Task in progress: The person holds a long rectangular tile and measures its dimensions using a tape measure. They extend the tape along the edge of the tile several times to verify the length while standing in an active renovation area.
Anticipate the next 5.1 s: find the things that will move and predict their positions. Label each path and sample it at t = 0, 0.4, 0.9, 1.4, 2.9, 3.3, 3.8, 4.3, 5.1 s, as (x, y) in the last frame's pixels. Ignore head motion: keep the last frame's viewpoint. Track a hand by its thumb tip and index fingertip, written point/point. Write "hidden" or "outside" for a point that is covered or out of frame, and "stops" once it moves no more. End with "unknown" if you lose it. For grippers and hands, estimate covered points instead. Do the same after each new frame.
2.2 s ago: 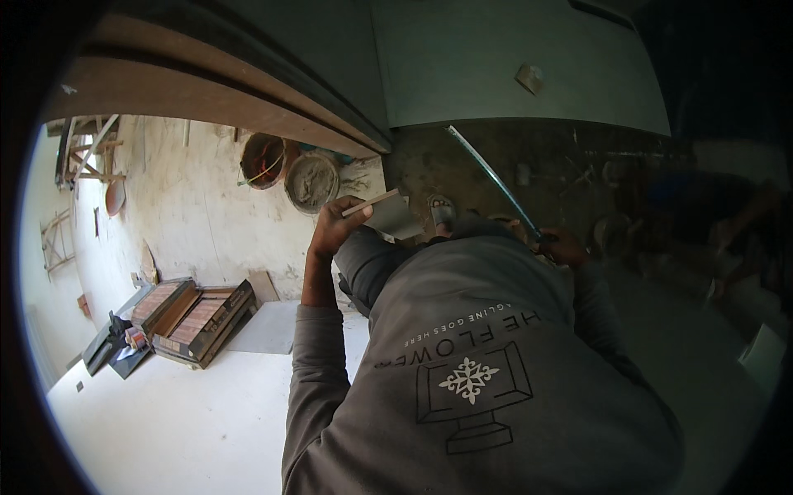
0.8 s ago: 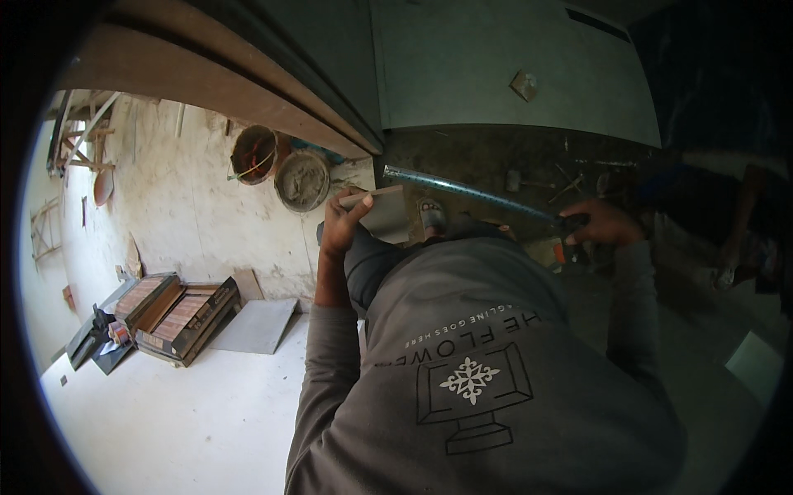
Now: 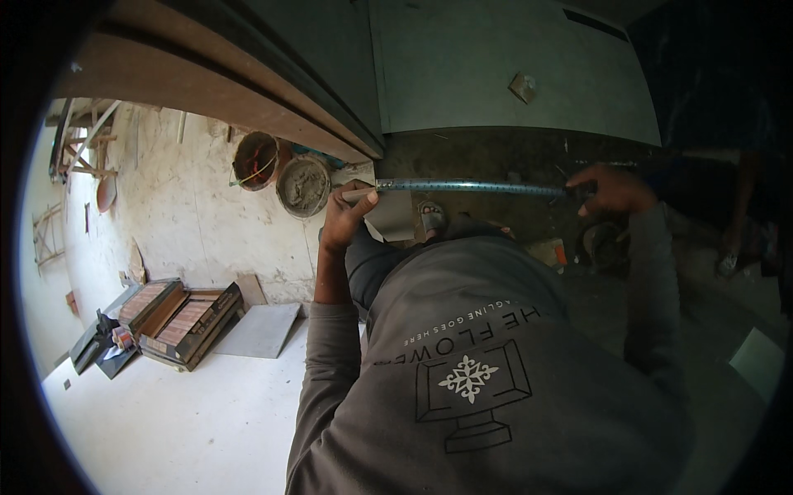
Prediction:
left hand: (377, 194)/(373, 199) (378, 197)/(374, 200) (378, 200)/(373, 202) (375, 204)/(371, 206) (369, 205)/(365, 206) (370, 205)/(366, 206) (371, 206)/(368, 206) (371, 209)/(368, 210) (370, 212)/(366, 213)
right hand: (588, 218)/(573, 183) (592, 203)/(573, 170) (588, 203)/(573, 170) (588, 203)/(572, 170) (581, 199)/(566, 167) stops

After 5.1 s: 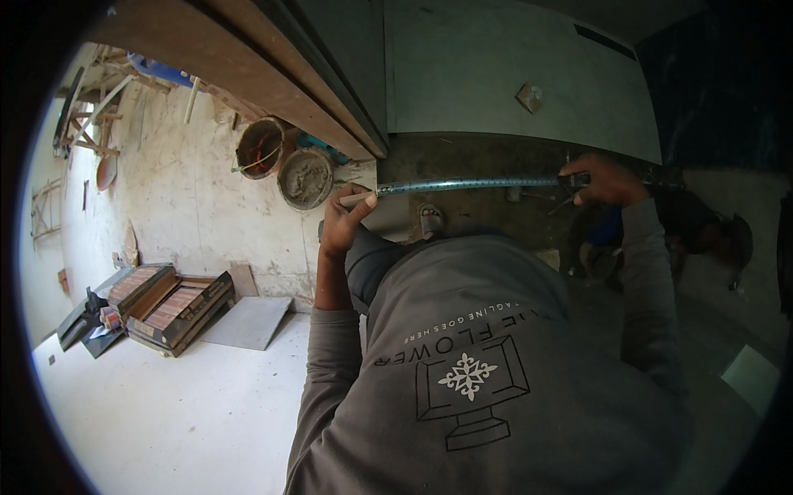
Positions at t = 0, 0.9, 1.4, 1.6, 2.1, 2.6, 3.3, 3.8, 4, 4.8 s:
long grey rectangular tile: (389, 214) (391, 215) (394, 218) (394, 219) (394, 218) (391, 221) (388, 213) (377, 184) (373, 178) (390, 160)
tape measure: (483, 183) (488, 188) (489, 191) (489, 189) (485, 190) (485, 190) (491, 156) (487, 182) (478, 182) (440, 162)
left hand: (375, 199)/(371, 201) (381, 203)/(377, 206) (385, 206)/(379, 209) (383, 207)/(379, 209) (380, 206)/(376, 207) (379, 209)/(376, 210) (376, 205)/(372, 208) (364, 185)/(359, 188) (363, 180)/(360, 180) (375, 161)/(373, 159)
right hand: (583, 206)/(567, 174) (583, 215)/(567, 182) (583, 215)/(568, 184) (584, 215)/(568, 182) (581, 216)/(567, 183) (581, 215)/(566, 183) (566, 213)/(560, 184) (539, 226)/(543, 207) (525, 222)/(530, 207) (477, 178)/(480, 170)

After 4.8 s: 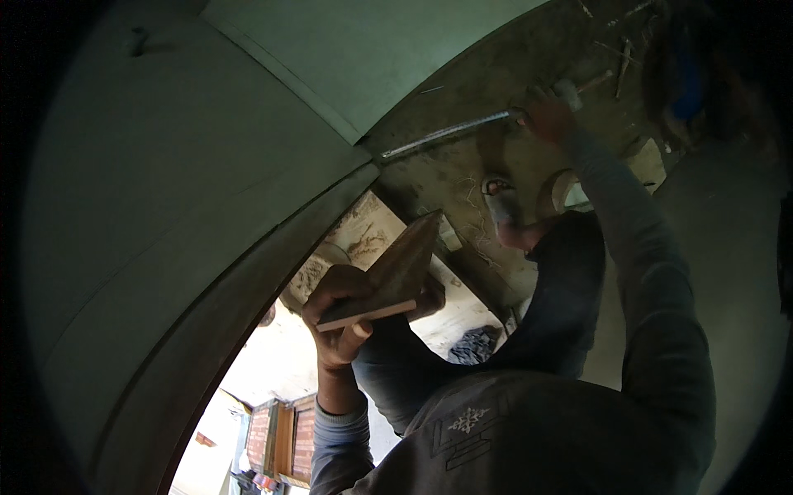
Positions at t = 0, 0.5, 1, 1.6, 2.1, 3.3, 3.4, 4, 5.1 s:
long grey rectangular tile: (392, 275) (377, 279) (372, 284) (367, 286) (367, 289) (358, 297) stops
tape measure: (454, 129) (412, 108) (403, 106) (402, 102) (403, 104) (407, 107) (407, 108) (408, 108) (421, 113)
left hand: (371, 330)/(363, 291) (336, 336)/(333, 304) (315, 338)/(311, 339) (302, 345)/(309, 341) (317, 344)/(312, 342) (317, 346)/(321, 342) (316, 345)/(320, 342) (316, 347)/(321, 342) (309, 343)/(314, 341)
right hand: (522, 116)/(518, 101) (459, 87)/(454, 71) (451, 80)/(451, 69) (448, 77)/(439, 65) (452, 78)/(443, 66) (462, 84)/(454, 71) (462, 84)/(454, 71) (464, 85)/(452, 72) (476, 89)/(469, 79)

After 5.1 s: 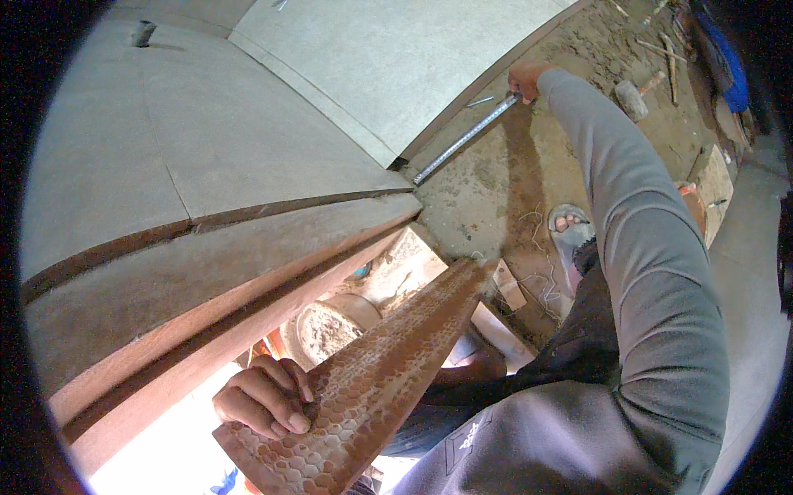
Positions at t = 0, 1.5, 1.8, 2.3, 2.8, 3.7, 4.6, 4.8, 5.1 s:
long grey rectangular tile: (363, 377) (355, 391) (349, 394) (335, 379) (333, 368) (241, 426) hidden hidden hidden
tape measure: (470, 135) (471, 135) (471, 136) (476, 134) (476, 136) (615, 172) (679, 210) (675, 238) (667, 241)
left hand: (264, 441)/(275, 438) (258, 467)/(270, 432) (255, 477)/(271, 432) (221, 462)/(255, 414) (207, 453)/(249, 400) unknown
right hand: (530, 101)/(521, 90) (534, 106)/(526, 93) (535, 107)/(525, 93) (540, 107)/(531, 95) (542, 109)/(531, 95) (698, 198)/(694, 183) (763, 235)/(754, 233) (764, 249)/(759, 233) (757, 258)/(751, 223)

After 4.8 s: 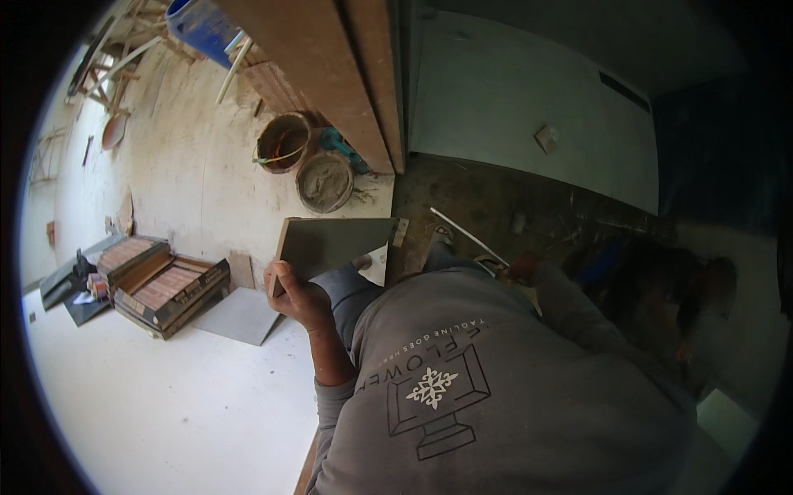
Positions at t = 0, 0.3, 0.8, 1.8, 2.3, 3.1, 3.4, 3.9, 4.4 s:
long grey rectangular tile: (327, 245) (318, 267) (324, 268) (296, 257) (289, 278) (278, 282) (235, 297) (153, 318) (116, 301)
tape measure: (472, 238) (468, 234) (462, 207) (458, 219) (448, 212) (456, 220) (428, 212) (316, 187) (266, 163)
left hand: (276, 265)/(292, 264) (265, 297)/(286, 295) (277, 294)/(286, 283) (243, 298)/(253, 284) (240, 322)/(241, 309) (238, 325)/(244, 311) (216, 331)/(223, 322) (148, 345)/(155, 341) (109, 331)/(116, 326)
right hand: (507, 274)/(511, 274) (499, 269)/(508, 266) (495, 241)/(506, 240) (493, 246)/(506, 246) (480, 238)/(494, 234) (497, 244)/(505, 243) (477, 226)/(490, 226) (361, 193)/(375, 192) (310, 171)/(320, 164)

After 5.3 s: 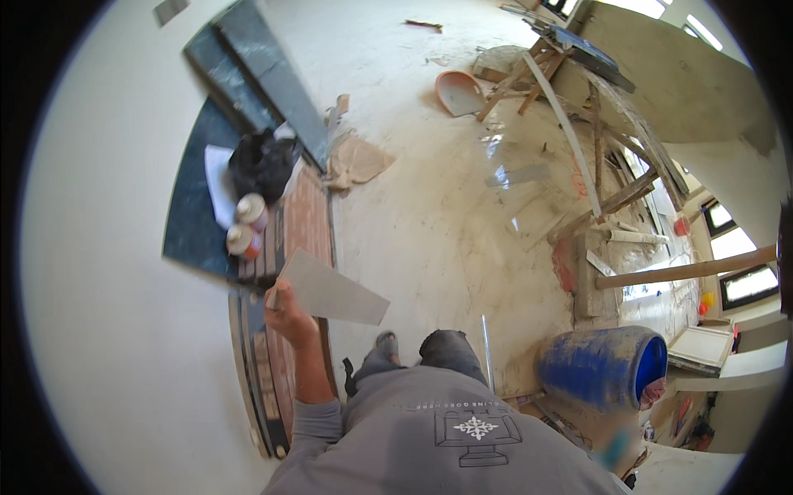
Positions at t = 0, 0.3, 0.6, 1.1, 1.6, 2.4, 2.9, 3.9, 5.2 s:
long grey rectangular tile: (330, 291) (353, 188) (366, 112) (375, 58) (370, 25) outside outside outside (461, 51)
tape measure: (488, 354) (486, 300) (487, 193) (477, 158) (466, 100) (436, 39) (427, 31) (355, 49) (355, 100)
left hand: (282, 281)/(284, 280) (305, 172)/(293, 172) (323, 95)/(323, 101) (345, 43)/(345, 50) (348, 10)/(344, 18) outside outside outside (488, 42)/(485, 51)
right hand: (490, 407)/(493, 409) (492, 346)/(494, 352) (496, 229)/(498, 238) (484, 182)/(490, 190) (471, 113)/(474, 120) (444, 45)/(446, 49) (427, 36)/(430, 40) (345, 35)/(340, 39) (362, 77)/(359, 79)

